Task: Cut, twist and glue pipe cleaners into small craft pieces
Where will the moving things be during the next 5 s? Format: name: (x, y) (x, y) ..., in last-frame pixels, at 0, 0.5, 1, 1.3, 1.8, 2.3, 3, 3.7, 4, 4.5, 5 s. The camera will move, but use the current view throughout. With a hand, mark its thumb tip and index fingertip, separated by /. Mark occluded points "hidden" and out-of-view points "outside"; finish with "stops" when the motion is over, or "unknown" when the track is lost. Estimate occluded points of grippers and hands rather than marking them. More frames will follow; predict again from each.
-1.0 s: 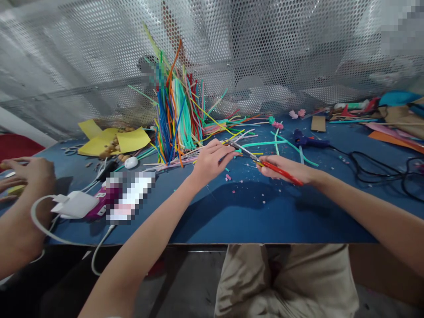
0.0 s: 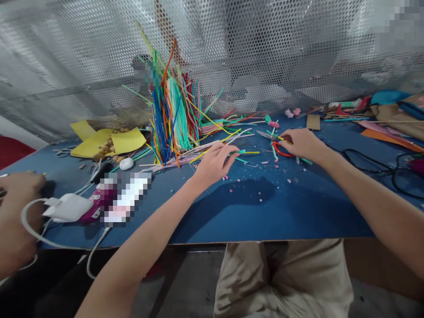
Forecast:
long mint green pipe cleaner: (241, 152) (252, 159) (252, 161) (249, 155) (250, 156) (250, 156) (253, 151) (251, 154) stops
left hand: (237, 157)/(238, 153) (249, 163)/(246, 161) (247, 164)/(247, 164) (246, 160)/(243, 157) (246, 161)/(243, 159) (246, 160)/(243, 157) (242, 155)/(242, 152) (243, 159)/(244, 154) (244, 160)/(244, 157) (240, 155)/(239, 152) (241, 158)/(242, 156)
right hand: (278, 144)/(278, 141) (257, 162)/(251, 158) (258, 161)/(251, 162) (254, 156)/(251, 153) (255, 161)/(251, 159) (259, 158)/(255, 158) (263, 154)/(260, 152) (259, 158)/(258, 155) (258, 158)/(256, 157) (258, 156)/(259, 154) (257, 158)/(259, 159)

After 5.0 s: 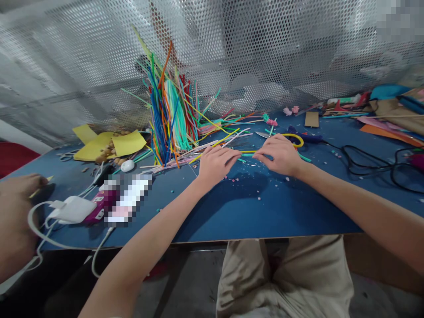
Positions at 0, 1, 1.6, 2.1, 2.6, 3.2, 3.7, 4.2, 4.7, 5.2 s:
long mint green pipe cleaner: (247, 155) (246, 164) (242, 161) (239, 158) (209, 142) (207, 146) (203, 140) (194, 117) (196, 115) (196, 120)
short mint green pipe cleaner: hidden hidden hidden hidden (260, 137) (288, 109) (332, 102) (325, 112) (294, 113) (285, 114)
left hand: (239, 157)/(239, 156) (241, 165)/(239, 162) (239, 164)/(236, 161) (236, 157)/(235, 158) (207, 141)/(210, 142) (208, 148)/(210, 145) (212, 147)/(213, 146) (195, 130)/(195, 134) (199, 132)/(199, 136) (204, 135)/(201, 138)
right hand: (254, 157)/(256, 158) (274, 151)/(269, 154) (251, 165)/(250, 163) (249, 160)/(246, 159) (273, 137)/(269, 139) (297, 117)/(295, 112) (324, 109)/(327, 105) (318, 110)/(321, 111) (297, 115)/(294, 117) (289, 116)/(292, 126)

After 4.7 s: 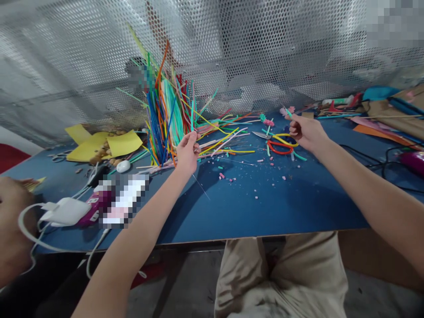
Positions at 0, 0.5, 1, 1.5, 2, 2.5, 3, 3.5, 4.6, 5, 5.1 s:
long mint green pipe cleaner: (193, 115) (193, 120) (195, 120) (210, 116) (221, 122) (227, 144) (257, 142) (264, 154) (250, 139) (254, 152) (251, 157)
short mint green pipe cleaner: (289, 113) (281, 115) (278, 120) (270, 125) (293, 118) (265, 153) (254, 166) stops
left hand: (196, 132)/(196, 136) (201, 135)/(198, 138) (203, 136)/(201, 139) (202, 136)/(201, 139) (203, 137)/(203, 139) (215, 144)/(214, 146) (240, 162)/(239, 162) (239, 158)/(237, 159) (234, 169)/(232, 167) (232, 166)/(230, 166) (230, 163)/(229, 164)
right hand: (292, 116)/(289, 117) (284, 116)/(288, 126) (280, 121)/(282, 124) (276, 131)/(274, 128) (288, 121)/(287, 117) (270, 152)/(266, 151) (251, 153)/(246, 151) (243, 160)/(238, 157) (253, 153)/(253, 153) (252, 164)/(251, 164) (252, 164)/(252, 165)

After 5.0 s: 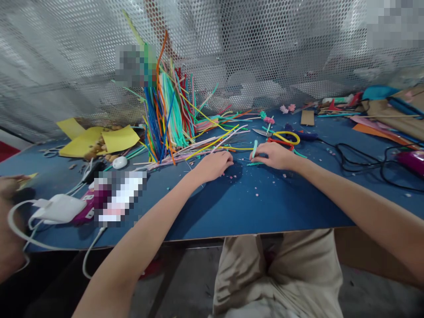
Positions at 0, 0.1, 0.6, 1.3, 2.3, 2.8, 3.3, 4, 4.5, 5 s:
long mint green pipe cleaner: (254, 149) (252, 154) (245, 156) (241, 161) (242, 156) (272, 110) (275, 126) (256, 157) (255, 164) (252, 165)
short mint green pipe cleaner: (255, 163) (255, 163) (255, 163) (255, 163) (243, 162) (240, 141) (245, 146) (246, 150) (243, 149) (243, 150)
left hand: (232, 163)/(230, 163) (230, 160)/(229, 161) (218, 158)/(218, 159) (216, 153)/(220, 152) (234, 163)/(236, 154) (225, 147)/(228, 147) (233, 151)/(238, 148) (239, 155)/(239, 151) (235, 154)/(232, 154) (234, 155)/(232, 154)
right hand: (252, 161)/(252, 162) (252, 162)/(252, 163) (256, 163)/(257, 163) (261, 162)/(262, 162) (251, 160)/(255, 160) (265, 135)/(267, 136) (254, 145)/(254, 146) (254, 151)/(254, 152) (254, 151)/(253, 149) (252, 153)/(252, 149)

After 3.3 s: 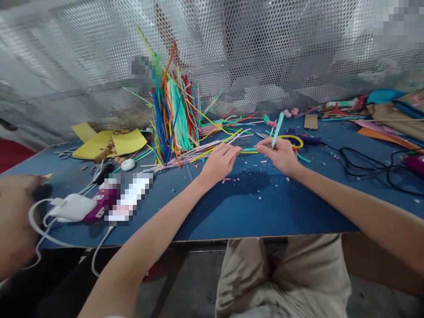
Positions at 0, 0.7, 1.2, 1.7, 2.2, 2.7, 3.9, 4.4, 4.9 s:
long mint green pipe cleaner: (278, 130) (260, 161) (259, 167) (256, 168) (254, 171) (250, 183) (262, 169) (261, 172) (261, 174)
short mint green pipe cleaner: (249, 149) (250, 154) (247, 153) (246, 153) (246, 154) (248, 162) (249, 153) stops
left hand: (237, 155)/(241, 152) (243, 158)/(243, 155) (239, 158)/(236, 157) (238, 158)/(236, 157) (239, 158)/(238, 156) (242, 165)/(248, 161) (239, 158)/(238, 155) stops
right hand: (257, 149)/(257, 150) (257, 155)/(258, 155) (257, 155)/(257, 153) (256, 156)/(255, 152) (256, 156)/(256, 154) (252, 166)/(251, 164) (260, 157)/(260, 153) (260, 158)/(259, 154) (260, 158)/(259, 157)

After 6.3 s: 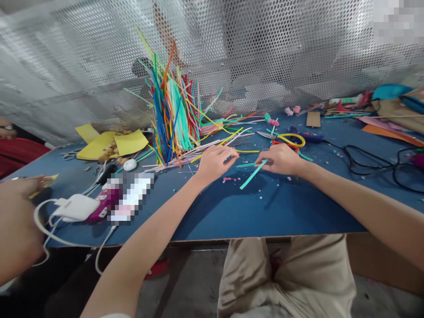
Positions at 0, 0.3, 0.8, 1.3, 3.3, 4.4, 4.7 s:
red and yellow scissors: (283, 140) (283, 140) (283, 140) (283, 140) (280, 141) (269, 130) (274, 137)
long mint green pipe cleaner: (253, 175) (254, 174) (250, 156) (270, 120) (232, 137) (244, 151) (247, 153)
left hand: (237, 157)/(236, 158) (238, 158)/(239, 155) (238, 159)/(237, 158) (238, 161)/(237, 159) (227, 152)/(226, 154) (235, 157)/(233, 157) (239, 159)/(237, 160)
right hand: (260, 166)/(258, 165) (261, 169)/(263, 167) (262, 159)/(263, 158) (286, 134)/(288, 136) (285, 147)/(286, 143) (255, 137)/(252, 134) (257, 151)/(257, 143)

